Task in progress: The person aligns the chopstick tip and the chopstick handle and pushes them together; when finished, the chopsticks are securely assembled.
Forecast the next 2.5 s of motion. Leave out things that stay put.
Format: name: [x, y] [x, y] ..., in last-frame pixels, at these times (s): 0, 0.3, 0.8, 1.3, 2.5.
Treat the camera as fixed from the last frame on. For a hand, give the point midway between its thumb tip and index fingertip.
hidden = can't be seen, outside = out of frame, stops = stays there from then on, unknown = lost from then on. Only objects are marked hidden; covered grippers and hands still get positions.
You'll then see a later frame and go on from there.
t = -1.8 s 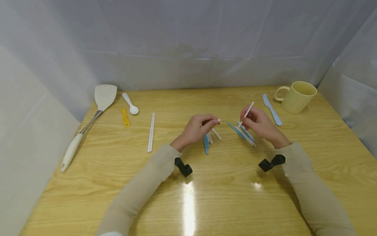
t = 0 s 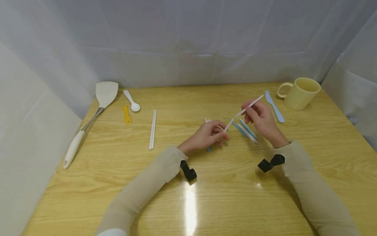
white chopstick handle: [227, 127] [230, 127] [232, 127] [228, 128] [218, 142]
white chopstick tip: [252, 105] [250, 105] [247, 105] [241, 106] [218, 111]
right hand: [237, 108] [237, 110] [233, 111] [228, 114] [228, 114]

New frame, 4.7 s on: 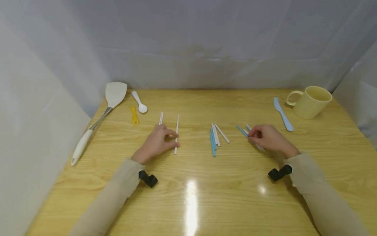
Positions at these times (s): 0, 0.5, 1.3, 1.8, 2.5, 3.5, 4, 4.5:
blue chopstick handle: [213, 146] [213, 146] [213, 146] [214, 148] [211, 142] [205, 137] [207, 128] [218, 134]
blue chopstick tip: [244, 133] [243, 133] [243, 132] [238, 135] [241, 130] [242, 129] [243, 116] [242, 110]
left hand: [175, 141] [178, 138] [208, 149] [211, 152] [204, 149] [195, 146] [196, 138] [203, 143]
right hand: [242, 138] [240, 138] [238, 137] [238, 138] [241, 134] [241, 134] [239, 124] [233, 117]

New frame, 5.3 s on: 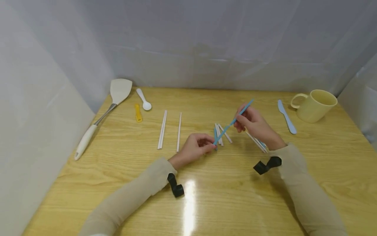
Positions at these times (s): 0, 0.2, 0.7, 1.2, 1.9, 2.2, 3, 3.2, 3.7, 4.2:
blue chopstick handle: [222, 134] [223, 135] [223, 136] [223, 137] [220, 153] [220, 153] [204, 144] [198, 142] [196, 143] [192, 142]
blue chopstick tip: [243, 111] [241, 113] [240, 114] [239, 115] [223, 124] [222, 123] [203, 119] [196, 119] [194, 122] [194, 122]
left hand: [210, 144] [211, 145] [210, 146] [211, 147] [217, 148] [217, 149] [201, 138] [197, 137] [194, 139] [191, 138]
right hand: [230, 117] [229, 118] [229, 119] [226, 122] [217, 133] [216, 133] [232, 129] [241, 129] [247, 129] [250, 131]

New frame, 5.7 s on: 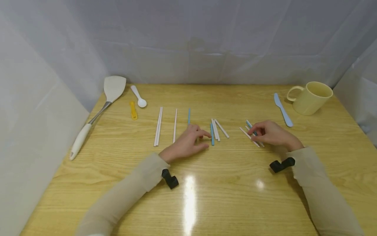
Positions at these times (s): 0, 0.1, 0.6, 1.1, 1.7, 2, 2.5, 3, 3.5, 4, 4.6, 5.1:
white chopstick handle: [222, 128] [222, 128] [222, 128] [223, 128] [224, 132] [224, 125] [221, 124] [215, 126] [217, 126] [220, 136] [224, 143] [226, 144]
white chopstick tip: [249, 136] [247, 136] [242, 134] [240, 135] [240, 131] [241, 125] [241, 117] [238, 112] [239, 109] [243, 112] [239, 112] [236, 115]
left hand: [205, 140] [207, 141] [218, 136] [221, 134] [223, 134] [222, 125] [218, 123] [212, 125] [212, 129] [217, 136] [220, 144] [221, 146]
right hand: [243, 136] [241, 136] [240, 139] [241, 138] [240, 135] [240, 130] [238, 125] [234, 119] [233, 118] [233, 119] [229, 116] [227, 120]

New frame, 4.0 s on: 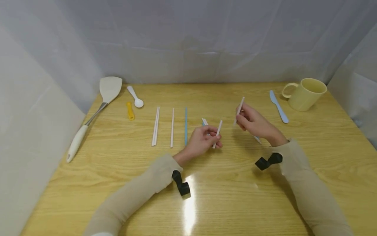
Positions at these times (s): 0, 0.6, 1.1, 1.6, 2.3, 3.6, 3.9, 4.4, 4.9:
white chopstick handle: [217, 134] [222, 141] [223, 142] [222, 142] [225, 144] [199, 138] [189, 137] [179, 136] [177, 139]
white chopstick tip: [240, 109] [235, 110] [233, 113] [232, 114] [234, 115] [199, 109] [188, 108] [180, 110] [180, 118]
left hand: [214, 135] [217, 142] [218, 144] [218, 144] [219, 141] [198, 132] [188, 131] [179, 132] [176, 136]
right hand: [230, 117] [225, 114] [223, 118] [223, 120] [225, 119] [230, 122] [239, 123] [244, 124] [244, 124]

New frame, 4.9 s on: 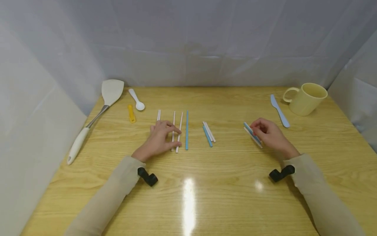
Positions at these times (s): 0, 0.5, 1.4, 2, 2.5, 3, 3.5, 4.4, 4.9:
blue chopstick handle: [207, 136] [207, 136] [207, 136] [207, 136] [208, 138] [209, 142] [209, 132] [208, 144] [205, 132]
blue chopstick tip: [253, 133] [253, 133] [248, 131] [246, 131] [245, 134] [245, 133] [240, 121] [227, 118] [229, 118]
left hand: [177, 138] [174, 137] [178, 134] [204, 142] [206, 145] [207, 144] [206, 132] [208, 133] [203, 128]
right hand: [245, 128] [246, 131] [245, 134] [244, 134] [242, 137] [243, 136] [235, 127] [220, 120] [221, 118]

